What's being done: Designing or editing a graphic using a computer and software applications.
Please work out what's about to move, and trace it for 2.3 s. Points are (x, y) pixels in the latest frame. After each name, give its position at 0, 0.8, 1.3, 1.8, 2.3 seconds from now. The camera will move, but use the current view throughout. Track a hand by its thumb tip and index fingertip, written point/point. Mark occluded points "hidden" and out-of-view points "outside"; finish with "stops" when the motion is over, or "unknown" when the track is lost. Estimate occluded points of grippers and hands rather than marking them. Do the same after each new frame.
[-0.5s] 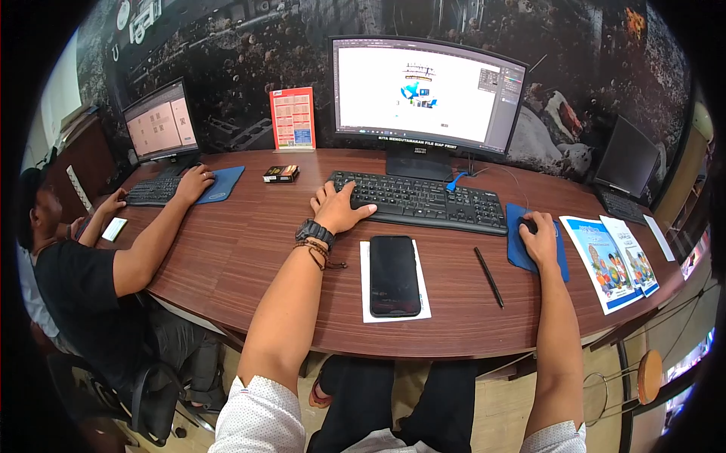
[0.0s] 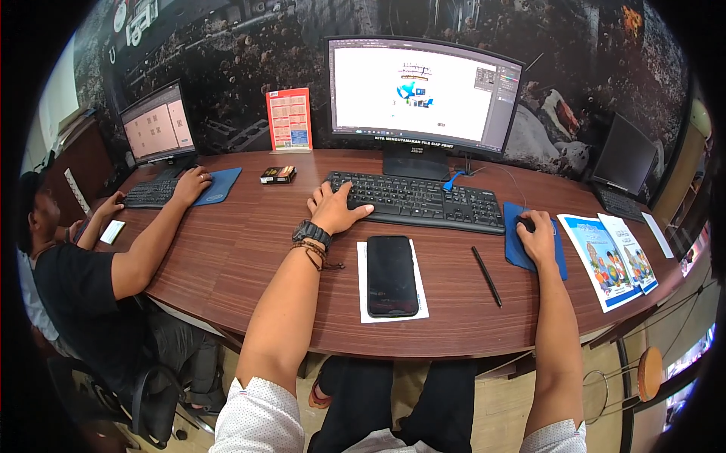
right hand: (521, 227)/(525, 217) (522, 225)/(526, 217) (407, 203)/(409, 193) (446, 199)/(442, 195) (458, 202)/(454, 201)

